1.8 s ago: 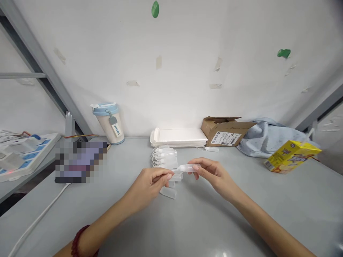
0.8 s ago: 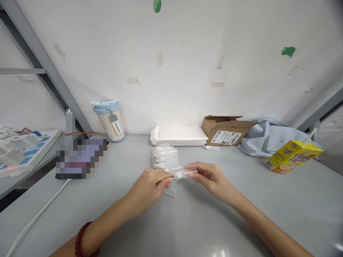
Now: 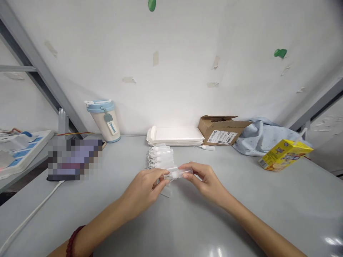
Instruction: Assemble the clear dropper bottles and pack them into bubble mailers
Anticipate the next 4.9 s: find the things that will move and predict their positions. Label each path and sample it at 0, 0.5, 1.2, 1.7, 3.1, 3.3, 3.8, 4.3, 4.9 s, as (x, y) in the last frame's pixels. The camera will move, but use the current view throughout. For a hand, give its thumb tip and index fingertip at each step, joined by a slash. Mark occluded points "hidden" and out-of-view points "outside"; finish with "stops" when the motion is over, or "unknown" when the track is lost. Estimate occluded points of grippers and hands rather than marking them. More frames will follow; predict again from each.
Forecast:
clear dropper bottle with white cap: (181, 173) (181, 175) (172, 188) (170, 188) (164, 184) (167, 184) (168, 189) stops
clear dropper bottle with white cap: (208, 148) (208, 148) (208, 148) (208, 148) (208, 148) (208, 148) (207, 148) (206, 152) (189, 169)
left hand: (166, 180)/(169, 177) (166, 181)/(166, 191) (160, 195)/(159, 205) (156, 193)/(156, 203) (162, 197)/(147, 210) (160, 195)/(145, 208) (159, 203)/(145, 210) (165, 177)/(163, 187) (166, 170)/(167, 180)
right hand: (183, 173)/(178, 171) (184, 173)/(179, 175) (175, 187)/(169, 189) (173, 188)/(168, 187) (177, 179)/(177, 168) (199, 153)/(201, 148) (209, 153)/(204, 145) (206, 154)/(203, 150) (188, 168)/(183, 170)

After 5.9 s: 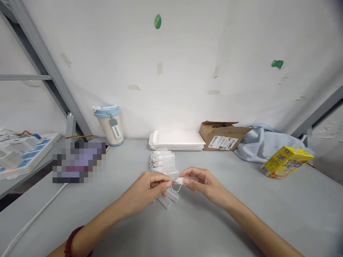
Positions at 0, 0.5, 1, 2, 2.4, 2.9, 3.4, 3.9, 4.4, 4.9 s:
clear dropper bottle with white cap: (184, 181) (184, 181) (185, 181) (183, 186) (181, 188) (180, 191) (182, 184) (181, 186) (174, 180) (169, 179)
left hand: (171, 182)/(173, 192) (171, 183)/(172, 192) (172, 183)/(173, 191) (171, 188)/(170, 202) (168, 191)/(162, 207) (167, 193)/(160, 208) (170, 185)/(170, 190) (173, 188)/(171, 195) (164, 178)/(160, 187) (158, 176)/(149, 188)
right hand: (184, 179)/(180, 179) (183, 181)/(179, 182) (184, 181)/(179, 182) (180, 185)/(176, 187) (178, 189)/(173, 188) (176, 193)/(170, 192) (178, 186)/(174, 183) (179, 187)/(175, 186) (190, 169)/(187, 165) (198, 163)/(196, 152)

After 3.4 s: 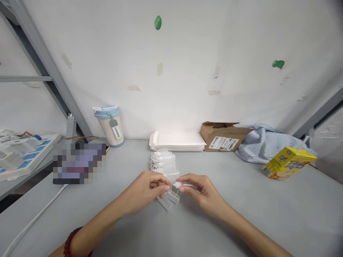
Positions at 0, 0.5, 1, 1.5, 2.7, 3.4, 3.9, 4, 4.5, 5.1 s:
clear dropper bottle with white cap: (183, 186) (182, 188) (175, 181) (170, 181) (169, 186) stops
left hand: (171, 187)/(171, 192) (174, 190)/(172, 198) (165, 179)/(161, 189) (159, 178)/(150, 190) (162, 174)/(147, 188) stops
right hand: (179, 188)/(175, 185) (180, 189)/(175, 188) (191, 171)/(188, 167) (199, 164)/(197, 153) (201, 159)/(192, 148) (199, 156)/(194, 144) stops

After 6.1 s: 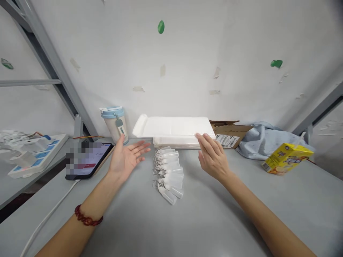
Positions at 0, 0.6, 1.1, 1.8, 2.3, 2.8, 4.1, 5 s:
white bubble mailer: (175, 127) (186, 148) (195, 169) (212, 155) (223, 165) (220, 169) (223, 161) (217, 166)
left hand: (127, 135)/(145, 141) (162, 159)/(163, 163) (168, 163)/(165, 176) (159, 158)/(159, 162) (158, 161)/(162, 157) (156, 155)/(158, 156) (157, 159)/(161, 154) (159, 155)/(158, 160)
right hand: (203, 152)/(196, 138) (184, 173)/(180, 164) (183, 180)/(180, 155) (199, 156)/(196, 140) (203, 161)/(200, 150) (202, 165)/(197, 153) (208, 158)/(205, 145) (203, 164)/(197, 150)

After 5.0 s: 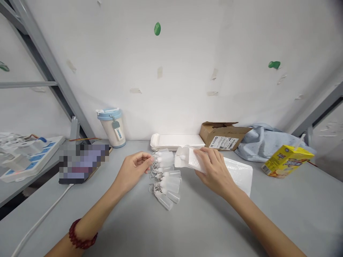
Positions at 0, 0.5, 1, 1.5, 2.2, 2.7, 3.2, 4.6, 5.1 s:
white bubble mailer: (215, 168) (214, 169) (213, 170) (209, 176) (204, 178) (202, 179) (214, 167) (202, 178) (203, 178)
clear dropper bottle with white cap: (163, 158) (164, 157) (166, 162) (173, 169) hidden hidden hidden hidden hidden
left hand: (155, 158)/(154, 163) (156, 159)/(155, 163) (155, 161)/(157, 163) (165, 173)/(173, 171) (166, 169)/(166, 179) (172, 179)/(175, 199) (159, 176)/(159, 177) (170, 173)/(175, 173) (164, 170)/(170, 170)
right hand: (201, 166)/(194, 153) (201, 167)/(194, 153) (199, 169)/(192, 154) (196, 174)/(186, 161) (193, 179)/(181, 166) (191, 180)/(180, 167) (198, 166)/(194, 152) (191, 181)/(180, 166) (193, 179)/(183, 164)

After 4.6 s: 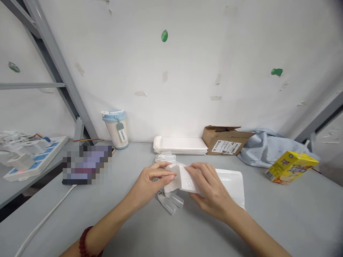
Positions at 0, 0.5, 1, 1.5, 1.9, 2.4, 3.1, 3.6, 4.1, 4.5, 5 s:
white bubble mailer: (206, 183) (208, 183) (210, 185) (213, 187) (200, 180) (200, 178) (248, 173) (231, 170) (226, 167) (233, 167) (233, 167)
white bubble mailer: (180, 143) (180, 143) (180, 143) (180, 143) (180, 143) (180, 143) (180, 143) (180, 143) (185, 143) (185, 143) (189, 152)
left hand: (175, 177)/(179, 178) (168, 174)/(174, 174) (178, 182)/(185, 178) (183, 203)/(185, 192) (174, 190)/(184, 193) (175, 187)/(179, 173) (200, 165)/(198, 168) (199, 158)/(196, 155) (185, 150)/(183, 145) (183, 148)/(181, 148) (187, 159)/(187, 161)
right hand: (195, 185)/(184, 170) (197, 184)/(187, 168) (195, 188)/(184, 172) (191, 190)/(183, 174) (200, 181)/(186, 167) (200, 179)/(187, 172) (205, 165)/(205, 166) (218, 178)/(207, 169) (215, 171)/(204, 167) (206, 165)/(204, 157) (210, 166)/(204, 167)

